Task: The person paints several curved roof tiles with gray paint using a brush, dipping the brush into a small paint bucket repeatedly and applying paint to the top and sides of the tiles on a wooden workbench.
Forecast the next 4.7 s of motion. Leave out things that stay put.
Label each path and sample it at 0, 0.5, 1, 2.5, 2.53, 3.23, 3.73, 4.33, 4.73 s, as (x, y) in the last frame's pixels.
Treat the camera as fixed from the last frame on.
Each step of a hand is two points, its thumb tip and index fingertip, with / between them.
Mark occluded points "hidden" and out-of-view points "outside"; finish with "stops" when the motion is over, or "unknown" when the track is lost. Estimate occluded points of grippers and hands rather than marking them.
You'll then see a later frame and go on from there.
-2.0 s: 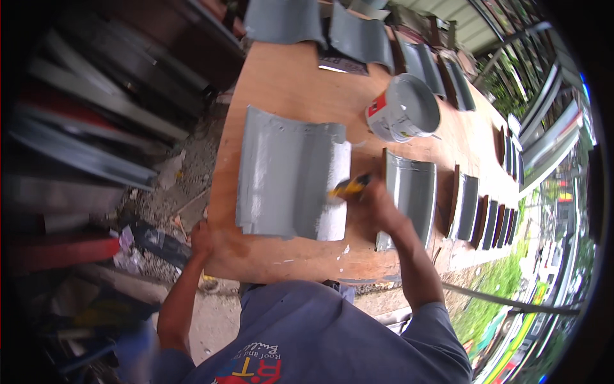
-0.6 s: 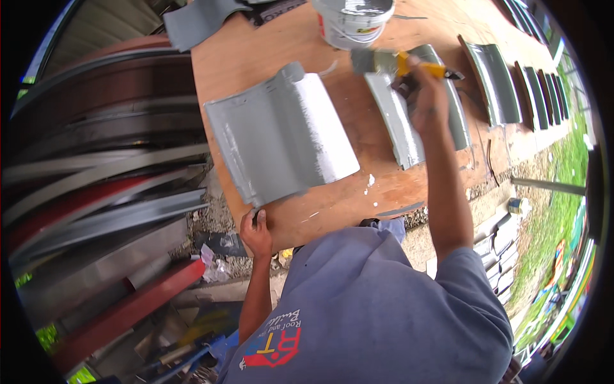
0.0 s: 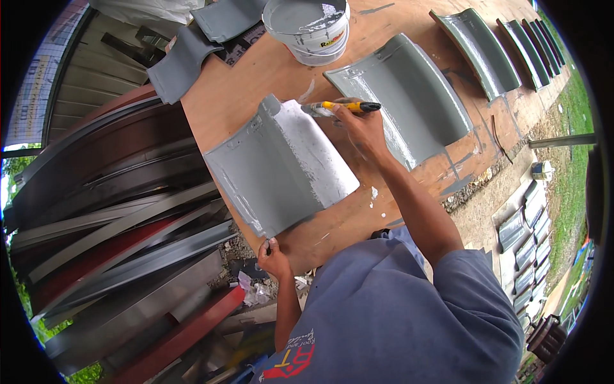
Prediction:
paintbrush with yellow and black handle: (338, 108) (333, 130) (324, 140) (323, 193) (324, 200) (327, 158) (329, 227) (321, 227) (327, 208)
curved gray roof tile: (279, 167) (255, 175) (255, 173) (253, 173) (253, 174) (255, 172) stops
left hand: (272, 239)/(269, 241) (226, 230)/(226, 231) (222, 224)/(219, 226) (222, 226)/(221, 227) (222, 225)/(220, 227) stops
right hand: (337, 107)/(335, 103) (335, 130)/(335, 125) (322, 143)/(322, 137) (326, 197)/(325, 194) (327, 203)/(326, 200) (326, 164)/(326, 162) (329, 233)/(326, 229) (321, 229)/(320, 225) (326, 209)/(324, 208)

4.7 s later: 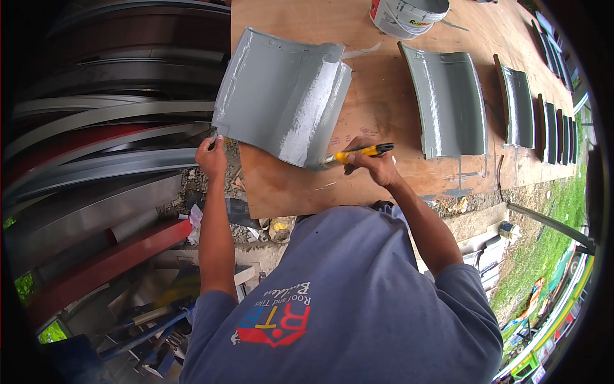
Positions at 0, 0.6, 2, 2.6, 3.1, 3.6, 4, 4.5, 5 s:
paintbrush with yellow and black handle: (351, 155) (371, 94) outside (372, 62) (337, 123) (332, 146) (344, 60) (288, 148) (330, 28)
left hand: (220, 136)/(214, 138) (221, 136)/(217, 139) (243, 163)/(235, 162) (245, 158)/(250, 162) stops
right hand: (351, 155)/(346, 154) (369, 104)/(371, 96) outside (373, 58)/(375, 54) (339, 128)/(335, 120) (333, 144)/(325, 137) (337, 66)/(340, 66) (289, 149)/(285, 139) (324, 32)/(331, 28)

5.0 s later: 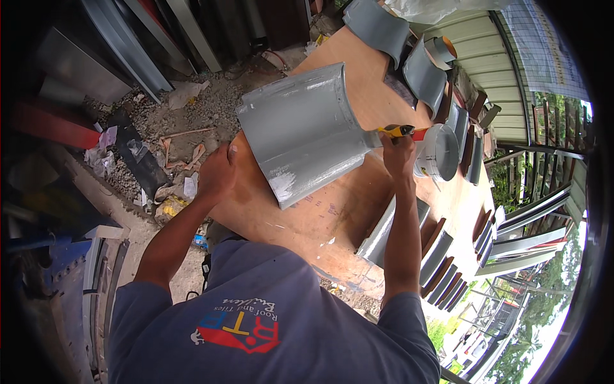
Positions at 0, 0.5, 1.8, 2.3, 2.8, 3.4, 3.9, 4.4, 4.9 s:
paintbrush with yellow and black handle: (389, 132) (386, 137) (382, 177) (375, 173) (303, 207) (318, 203) (322, 177) (329, 156) (344, 145)
left hand: (233, 146)/(228, 149) (234, 148)/(228, 146) (230, 144)/(224, 143) (229, 146)/(224, 145) (232, 146)/(227, 149) (236, 147)/(229, 151) (237, 147)/(230, 151) (238, 148)/(230, 152) (226, 134)/(224, 126)
right hand: (385, 132)/(388, 132) (386, 138)/(389, 133) (376, 174)/(383, 173) (372, 172)/(377, 169) (298, 210)/(303, 202) (311, 200)/(314, 194) (311, 174)/(314, 168) (319, 153)/(323, 152) (327, 145)/(331, 149)

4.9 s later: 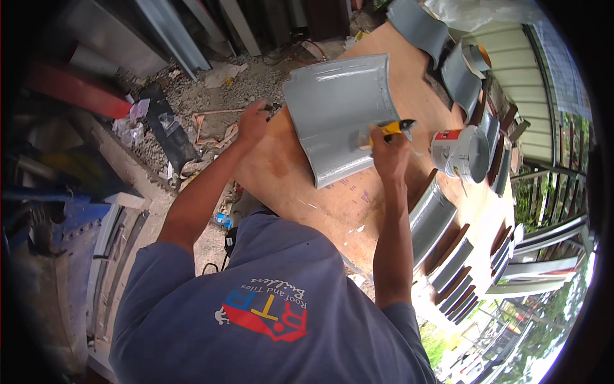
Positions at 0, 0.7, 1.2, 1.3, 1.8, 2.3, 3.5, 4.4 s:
paintbrush with yellow and black handle: (386, 132) (399, 175) (349, 184) (336, 181) (302, 199) (332, 217) (290, 191) (343, 223)
curved gray roof tile: (341, 115) (345, 116) (362, 137) (361, 143) stops
left hand: (268, 111)/(267, 103) (267, 103)/(276, 91) (270, 157)/(284, 149) (267, 156)/(281, 148) (268, 144)/(281, 135) (269, 134)/(264, 117) stops
right hand: (371, 129)/(373, 134) (401, 171)/(398, 170) (347, 181)/(349, 176) (332, 178)/(335, 172) (310, 207)/(310, 192) (330, 230)/(326, 211) (295, 207)/(290, 190) (339, 234)/(338, 218)

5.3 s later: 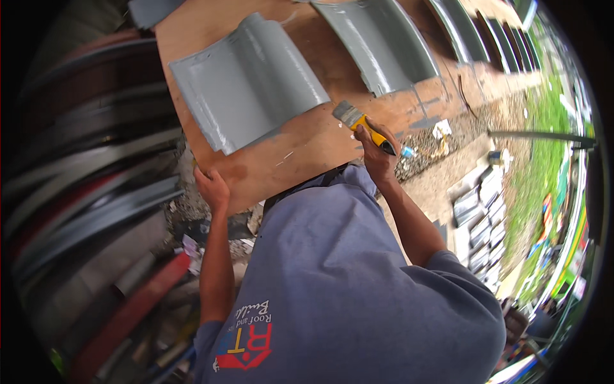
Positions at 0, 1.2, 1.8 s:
paintbrush with yellow and black handle: (363, 126) (352, 123) (313, 130)
right hand: (361, 128)/(366, 118) (356, 118)/(349, 117) (318, 122)/(314, 126)

